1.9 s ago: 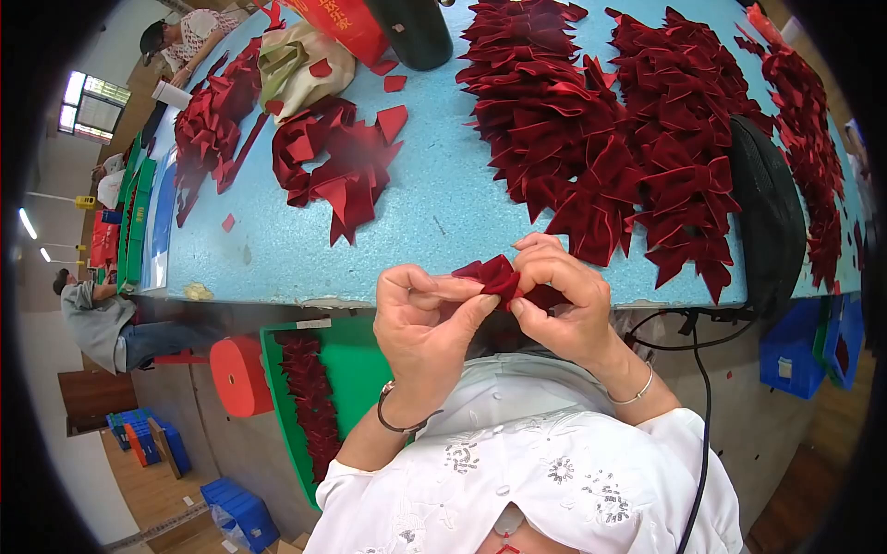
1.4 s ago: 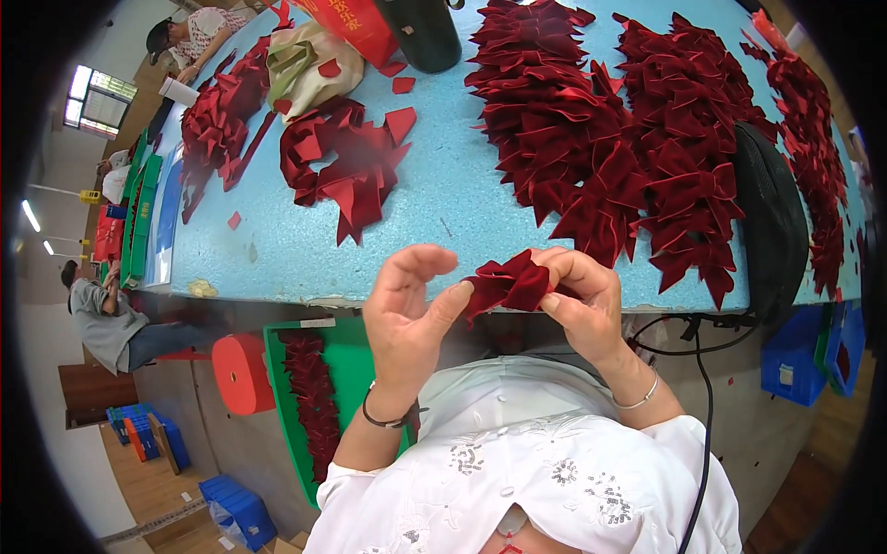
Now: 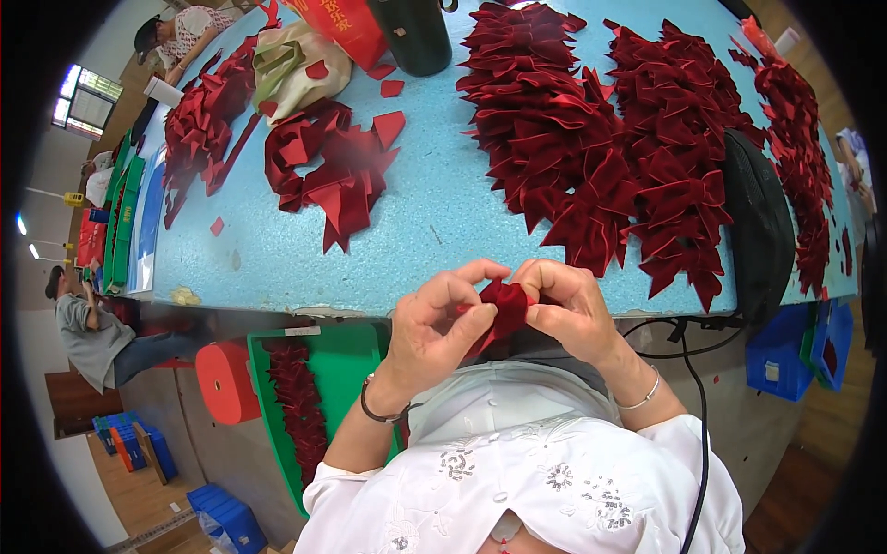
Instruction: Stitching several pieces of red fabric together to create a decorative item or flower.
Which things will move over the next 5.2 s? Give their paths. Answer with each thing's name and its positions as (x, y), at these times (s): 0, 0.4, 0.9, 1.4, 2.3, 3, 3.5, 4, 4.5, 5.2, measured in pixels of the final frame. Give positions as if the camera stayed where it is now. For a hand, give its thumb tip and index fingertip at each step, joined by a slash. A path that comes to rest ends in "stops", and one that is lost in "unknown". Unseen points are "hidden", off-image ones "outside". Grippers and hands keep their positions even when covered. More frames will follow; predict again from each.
dark red velvet ribbon bow: (503, 306) (509, 321) (492, 295) (493, 278) (493, 298) (494, 304) (497, 291) (495, 293) (492, 302) (493, 306)
left hand: (481, 297)/(475, 304) (484, 313)/(474, 311) (476, 291)/(467, 292) (481, 284)/(471, 280) (475, 306)/(464, 297) (468, 304)/(463, 295) (479, 302)/(467, 295) (470, 299)/(463, 290) (470, 308)/(461, 296) (468, 311)/(463, 302)
right hand: (535, 317)/(537, 311) (531, 310)/(533, 310) (509, 307)/(517, 291) (510, 285)/(519, 265) (512, 303)/(518, 292) (520, 303)/(505, 293) (517, 298)/(517, 284) (522, 286)/(508, 287) (517, 299)/(500, 298) (525, 290)/(500, 306)

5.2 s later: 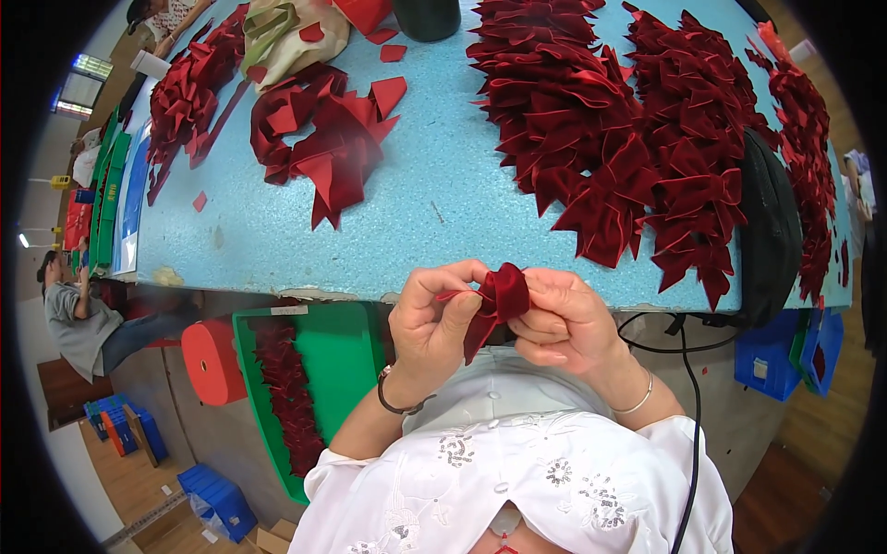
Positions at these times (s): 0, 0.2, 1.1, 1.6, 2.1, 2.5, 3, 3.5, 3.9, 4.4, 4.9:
dark red velvet ribbon bow: (502, 295) (500, 291) (505, 287) (515, 295) (503, 294) (491, 292) (500, 289) (503, 288) (510, 292) (514, 309) (511, 305)
left hand: (475, 299)/(469, 288) (464, 291)/(462, 281) (471, 286)/(463, 276) (487, 300)/(477, 285) (469, 288)/(462, 275) (444, 278)/(448, 272) (457, 279)/(460, 273) (460, 276)/(463, 273) (475, 296)/(472, 287) (494, 315)/(481, 309) (503, 307)/(491, 300)
right hand: (537, 278)/(509, 295) (537, 274)/(511, 282) (534, 292)/(527, 283) (550, 276)/(543, 271) (531, 293)/(527, 282) (579, 258)/(586, 229) (536, 270)/(536, 259) (534, 294)/(525, 270) (544, 303)/(532, 280) (546, 306)/(536, 293) (538, 309)/(528, 293)

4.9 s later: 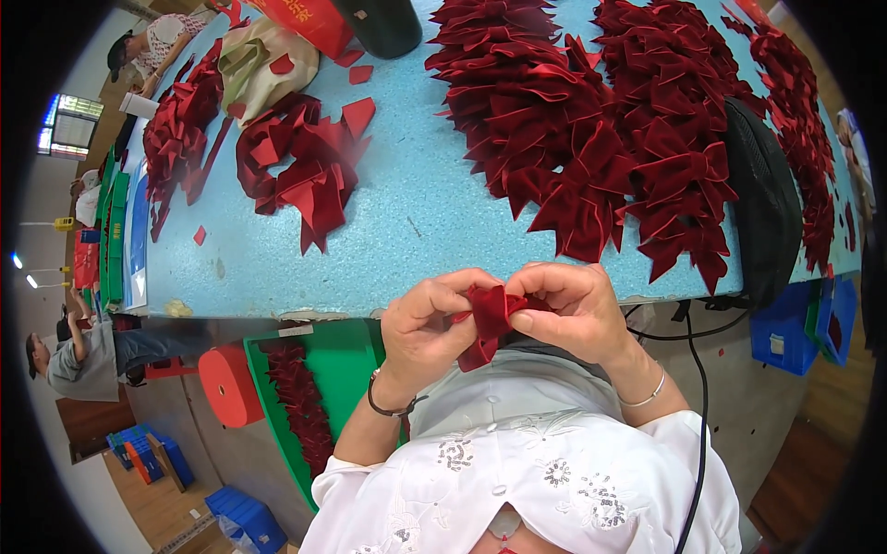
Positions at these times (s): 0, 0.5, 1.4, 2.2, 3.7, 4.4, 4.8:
dark red velvet ribbon bow: (489, 312) (477, 298) (485, 304) (481, 294) (490, 304) (484, 305) (482, 307)
left hand: (481, 315)/(468, 310) (465, 291)/(453, 294) (464, 298)/(449, 305) (458, 285)/(444, 294) (467, 292)/(455, 304) (467, 291)/(462, 293) (461, 293)/(462, 297)
right hand: (517, 313)/(506, 299) (510, 289)/(497, 288) (522, 292)/(509, 301) (531, 276)/(505, 281) (526, 305)/(499, 298) (510, 290)/(504, 302) (516, 283)/(503, 301)

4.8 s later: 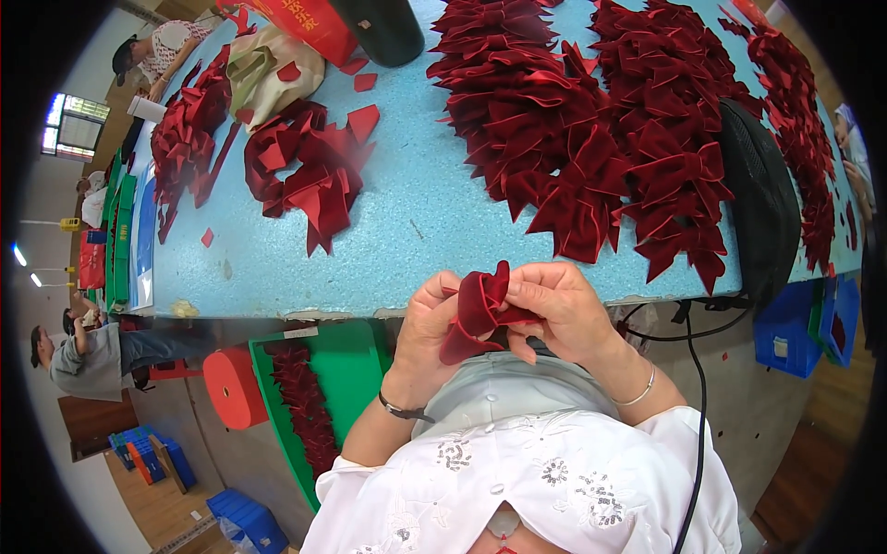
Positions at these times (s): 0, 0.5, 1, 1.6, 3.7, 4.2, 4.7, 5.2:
dark red velvet ribbon bow: (481, 306) (486, 312) (493, 317) (501, 312) (501, 315) (507, 323) (486, 320) (502, 313)
left hand: (461, 292)/(462, 296) (473, 300)/(475, 296) (484, 299)/(484, 304) (465, 283)/(464, 283) (490, 320)/(493, 279) (490, 317)/(489, 286) (485, 314)/(470, 268) (491, 301)/(496, 273)
right hand: (514, 282)/(501, 299) (506, 310)/(508, 317) (515, 304)/(519, 286) (522, 306)/(532, 289) (531, 311)/(537, 292) (526, 312)/(532, 293) (511, 324)/(517, 304) (535, 312)/(541, 292)

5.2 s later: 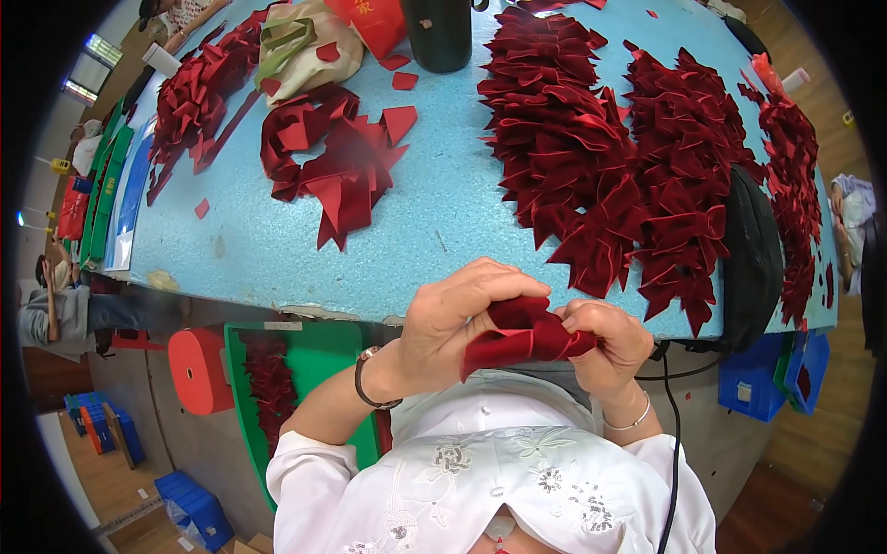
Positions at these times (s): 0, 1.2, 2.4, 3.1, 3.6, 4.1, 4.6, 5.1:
dark red velvet ribbon bow: (529, 335) (556, 315) (545, 327) (544, 328) (549, 316) (553, 321) (558, 322) (551, 318)
left hand: (526, 324)/(534, 298) (539, 290)/(554, 288) (532, 312)/(543, 327) (530, 318)/(539, 331) (524, 305)/(534, 305) (533, 312)/(551, 317) (538, 320)/(558, 323) (539, 317)/(559, 319)
right hand: (554, 338)/(566, 320) (574, 343)/(583, 322) (579, 322)/(563, 310) (570, 337)/(567, 309) (592, 296)/(575, 273) (587, 317)/(572, 286) (595, 322)/(572, 291) (585, 314)/(573, 294)

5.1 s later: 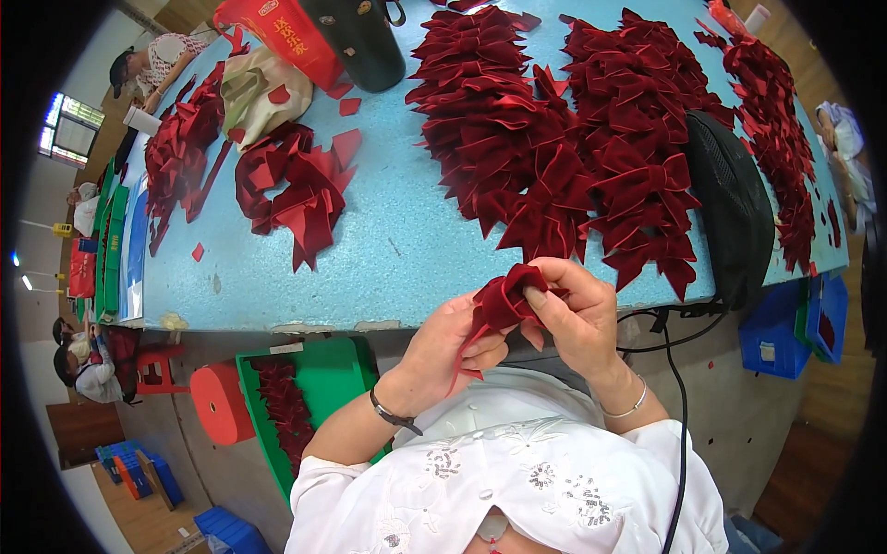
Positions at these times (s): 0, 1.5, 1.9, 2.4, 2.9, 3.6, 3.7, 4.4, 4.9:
dark red velvet ribbon bow: (503, 302) (497, 305) (508, 297) (507, 319) (499, 316) (488, 317) (488, 317) (486, 323) (476, 322)
left hand: (493, 303)/(514, 303) (486, 295)/(500, 301) (476, 283)/(490, 285) (471, 318)/(513, 293) (463, 328)/(488, 324) (460, 323)/(467, 320) (458, 325)/(473, 321) (457, 328)/(481, 315) (459, 328)/(474, 312)
right hand: (535, 293)/(521, 274) (521, 298)/(522, 291) (554, 272)/(532, 272) (536, 283)/(523, 283) (531, 284)/(512, 277) (510, 305)/(503, 288) (510, 305)/(505, 291) (509, 312)/(503, 300) (499, 302)/(493, 285)

